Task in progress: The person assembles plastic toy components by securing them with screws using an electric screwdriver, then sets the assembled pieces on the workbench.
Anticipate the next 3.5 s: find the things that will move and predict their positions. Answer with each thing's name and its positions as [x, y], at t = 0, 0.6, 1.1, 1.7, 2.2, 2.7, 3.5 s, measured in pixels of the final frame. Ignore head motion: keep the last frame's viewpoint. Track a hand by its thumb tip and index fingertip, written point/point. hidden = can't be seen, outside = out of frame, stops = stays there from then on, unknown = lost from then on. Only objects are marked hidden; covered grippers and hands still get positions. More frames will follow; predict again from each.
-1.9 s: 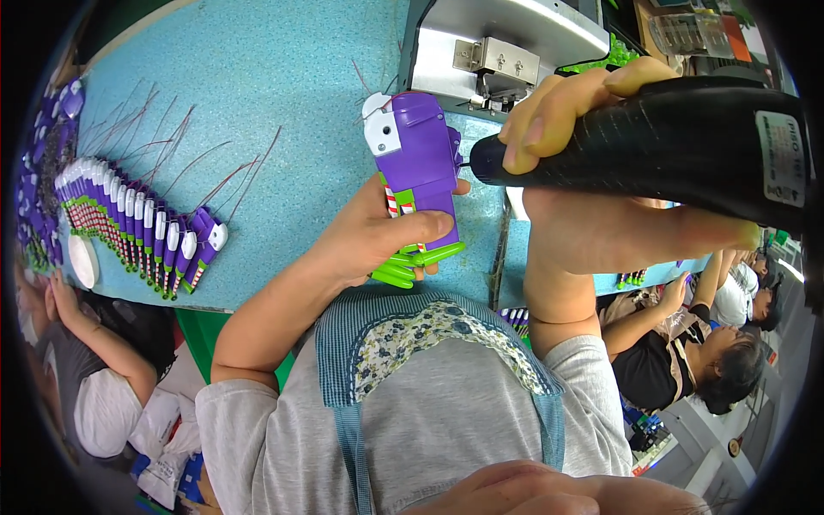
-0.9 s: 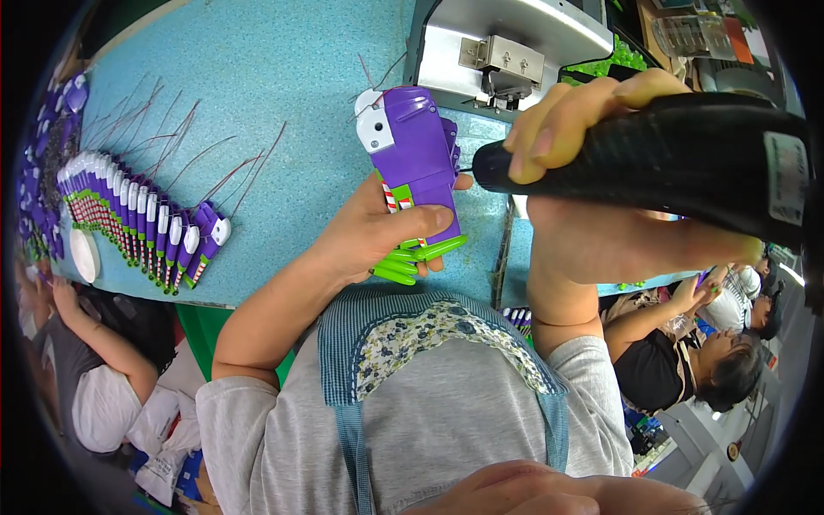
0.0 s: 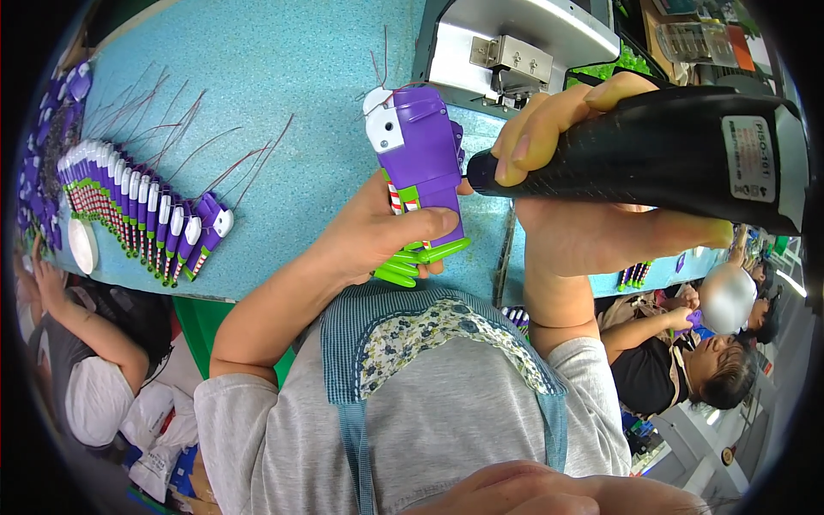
black electric screwdriver: [644, 157] [629, 150] [634, 154] [638, 189] [607, 218] [617, 205] [631, 206]
bunch of purple toy legs with green feet: [417, 174] [391, 161] outside hidden hidden hidden hidden
bunch of purple toy legs with wires: [196, 237] [196, 237] [196, 237] [196, 237] [201, 234] [310, 196] [320, 207]
left hand: [455, 216]/[460, 190] [429, 197]/[440, 180] outside [251, 62]/[258, 8] [215, 250]/[177, 228] [305, 183]/[252, 145] [340, 226]/[310, 166]
right hand: [727, 257]/[607, 62] [751, 250]/[659, 53] [697, 211]/[616, 95] [702, 242]/[633, 123] [690, 269]/[606, 148] [693, 261]/[616, 133] [696, 259]/[625, 142]

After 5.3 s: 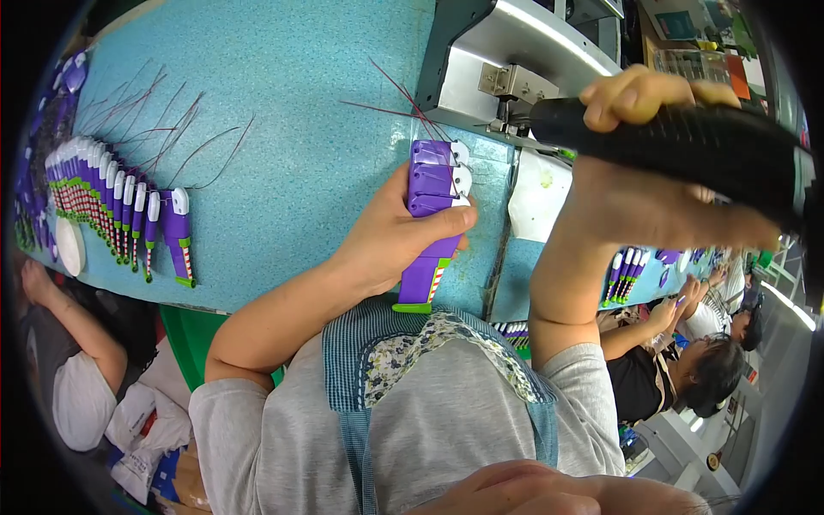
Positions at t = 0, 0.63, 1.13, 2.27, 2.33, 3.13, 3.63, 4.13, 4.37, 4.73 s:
black electric screwdriver: [676, 148] [639, 242] [660, 194] [640, 217] [640, 224] [657, 186] [628, 222] [662, 184] [634, 245] [625, 238]
bunch of purple toy legs with wires: [434, 219] [434, 219] [432, 213] [444, 232] [449, 234] stops
left hand: [474, 219]/[456, 177] [471, 231]/[451, 164] [466, 215]/[448, 171] [481, 245]/[464, 189] [484, 252]/[468, 193] [489, 237]/[471, 190] [492, 237]/[475, 190] [495, 211]/[467, 186] [492, 213]/[468, 184] [489, 215]/[465, 184]
right hand: [752, 296]/[731, 102] [692, 353]/[662, 164] [741, 315]/[714, 125] [728, 329]/[696, 134] [718, 331]/[680, 135] [741, 310]/[717, 129] [703, 334]/[657, 131] [746, 301]/[720, 127] [714, 368]/[695, 168] [697, 362]/[643, 148]

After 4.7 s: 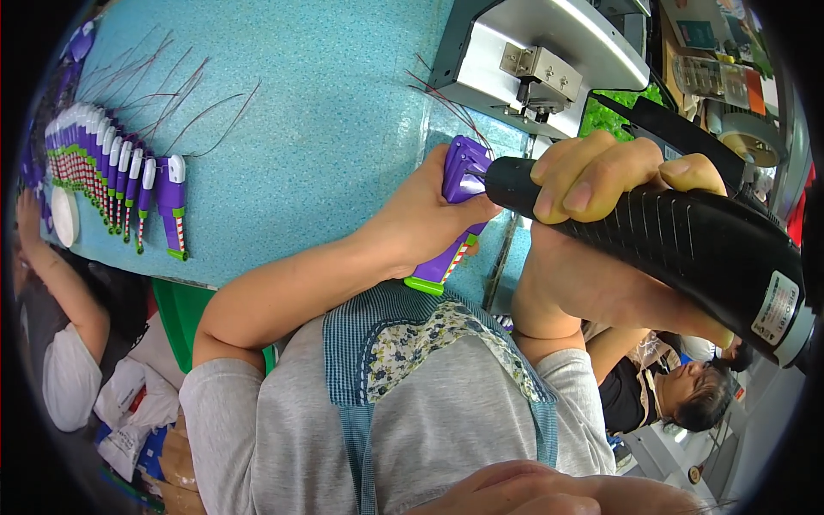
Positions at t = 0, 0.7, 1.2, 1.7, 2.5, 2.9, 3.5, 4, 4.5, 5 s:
black electric screwdriver: [654, 234] [692, 231] [627, 162] [654, 191] [619, 190] [625, 198] [623, 201] [629, 200] [718, 189] [680, 256]
bunch of purple toy legs with wires: [460, 212] [424, 159] [457, 238] outside stops
bunch of purple toy legs with wires: [152, 202] [152, 202] [152, 202] [152, 202] [243, 173] [282, 177] [281, 187] [298, 195] [384, 205] [445, 219]
left hand: [501, 202]/[477, 169] [336, 133]/[443, 131] [358, 197]/[468, 202] outside [266, 179]/[210, 150] [283, 141]/[244, 88] [297, 201]/[267, 147] [314, 207]/[278, 157] [416, 212]/[403, 149] [487, 225]/[474, 165]
right hand: [710, 372]/[685, 139] [715, 302]/[695, 153] [524, 170]/[588, 92] [648, 205]/[639, 111] [609, 204]/[599, 116] [611, 212]/[598, 129] [611, 215]/[595, 130] [611, 211]/[598, 130] [739, 308]/[757, 130] [704, 381]/[725, 176]

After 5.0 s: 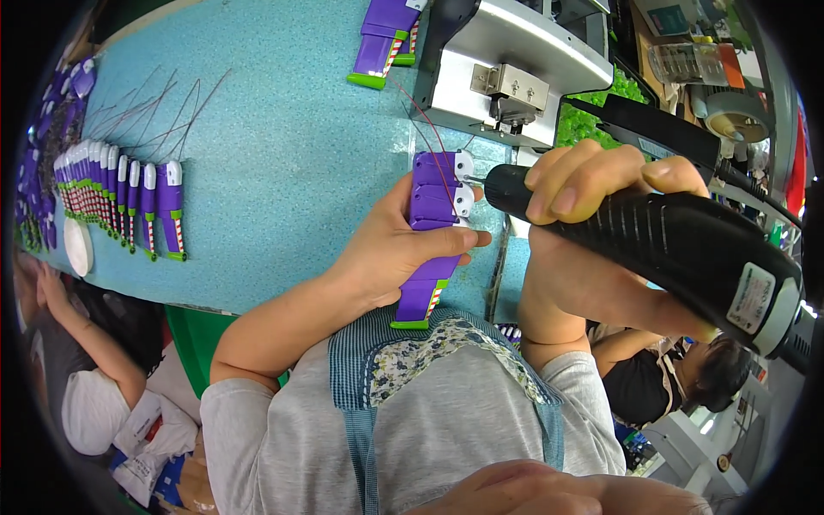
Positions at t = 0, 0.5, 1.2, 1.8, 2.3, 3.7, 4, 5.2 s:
black electric screwdriver: [646, 238] [634, 209] [626, 232] [646, 172] [620, 237] [678, 155] [670, 222] [627, 241]
bunch of purple toy legs with wires: [435, 234] [433, 227] [434, 221] [430, 217] [433, 213] [448, 231] [450, 236] [453, 228]
left hand: [474, 236]/[459, 182] [474, 225]/[460, 183] [471, 234]/[452, 168] [467, 220]/[450, 172] [470, 220]/[446, 165] [488, 233]/[467, 185] [485, 234]/[461, 186] [490, 223]/[465, 188]
right hand: [697, 358]/[674, 153] [704, 328]/[656, 124] [685, 350]/[637, 166] [737, 290]/[687, 94] [683, 371]/[633, 169] [761, 292]/[752, 103] [744, 346]/[734, 150] [705, 371]/[682, 186]

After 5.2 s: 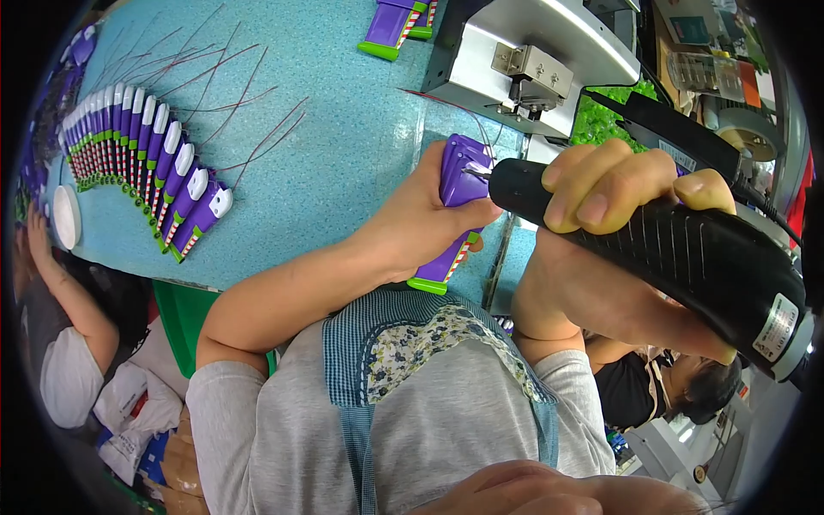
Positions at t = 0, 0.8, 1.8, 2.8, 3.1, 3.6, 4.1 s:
black electric screwdriver: [654, 242] [667, 208] [628, 216] [576, 207] [589, 206] [590, 195] [596, 209]
bunch of purple toy legs with wires: [460, 212] [398, 237] outside outside stops
bunch of purple toy legs with wires: [188, 206] [188, 206] [188, 206] [232, 178] [277, 185] [282, 194] [283, 233]
left hand: [499, 211]/[474, 172] [381, 230]/[435, 231] outside [277, 195]/[213, 160] [294, 148]/[236, 108] [312, 197]/[263, 144] [319, 250]/[293, 189]
right hand: [713, 384]/[721, 191] [688, 263]/[641, 118] [638, 258]/[599, 146] [611, 231]/[571, 130] [628, 217]/[585, 136] [635, 203]/[584, 126] [633, 227]/[586, 141]

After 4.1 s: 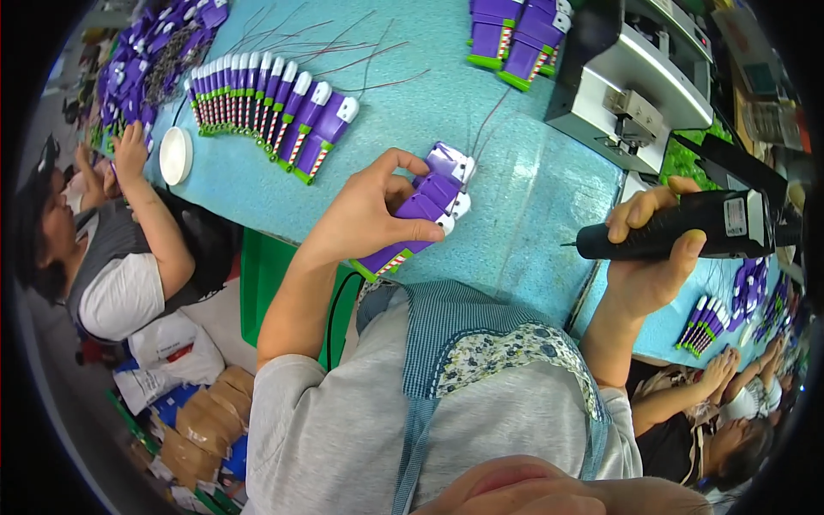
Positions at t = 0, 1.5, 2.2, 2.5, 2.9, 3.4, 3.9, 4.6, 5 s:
black electric screwdriver: [676, 229] [715, 245] [731, 216] [716, 244] [729, 206] [715, 243] [712, 227] [709, 223] [715, 201]
bunch of purple toy legs with wires: [418, 212] [553, 222] [555, 205] [558, 206] [563, 203] [556, 205] [555, 203] [568, 229] [567, 229]
left hand: [442, 237]/[425, 182] [577, 246]/[574, 192] [578, 232]/[573, 179] [577, 239]/[572, 173] [589, 221]/[573, 180] [580, 227]/[567, 180] [578, 225]/[564, 174] [594, 255]/[587, 193] [595, 255]/[587, 198]
right hand: [702, 243]/[671, 173] [732, 383]/[726, 182] [778, 340]/[758, 154] [746, 369]/[726, 181] [790, 324]/[762, 137] [761, 376]/[734, 178] [762, 339]/[730, 162] [754, 339]/[723, 154] [772, 320]/[733, 128]

